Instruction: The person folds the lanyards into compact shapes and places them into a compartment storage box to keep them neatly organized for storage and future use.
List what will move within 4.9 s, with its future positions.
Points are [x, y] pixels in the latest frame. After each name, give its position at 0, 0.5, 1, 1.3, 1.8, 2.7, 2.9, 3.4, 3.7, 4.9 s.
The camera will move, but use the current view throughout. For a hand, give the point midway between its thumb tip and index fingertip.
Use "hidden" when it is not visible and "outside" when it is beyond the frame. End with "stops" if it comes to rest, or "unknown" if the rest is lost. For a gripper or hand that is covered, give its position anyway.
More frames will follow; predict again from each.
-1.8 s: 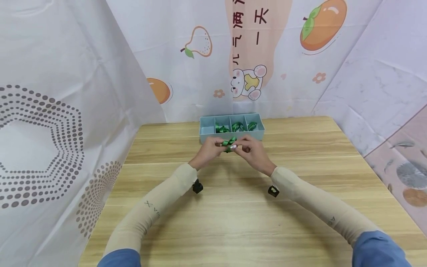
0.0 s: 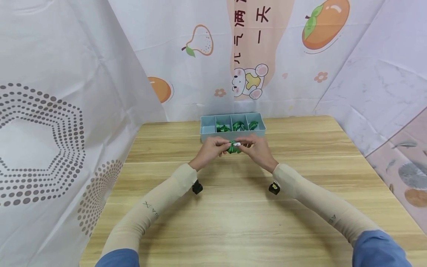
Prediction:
folded green lanyard with white clasp: [234, 148] [235, 151] [233, 153] [234, 152] [237, 152] [237, 151] [235, 148] [227, 140] [221, 135] [207, 130]
left hand: [230, 145] [233, 149] [231, 151] [222, 142] [202, 136] [199, 133] stops
right hand: [234, 144] [235, 148] [233, 150] [235, 149] [239, 149] [239, 149] [237, 146] [227, 137] [221, 132] [205, 128]

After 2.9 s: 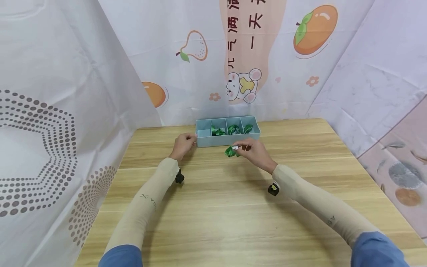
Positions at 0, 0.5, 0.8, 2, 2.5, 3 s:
folded green lanyard with white clasp: [231, 151] [222, 144] [216, 138] [202, 134] stops
right hand: [233, 149] [222, 141] [216, 136] [200, 132] stops

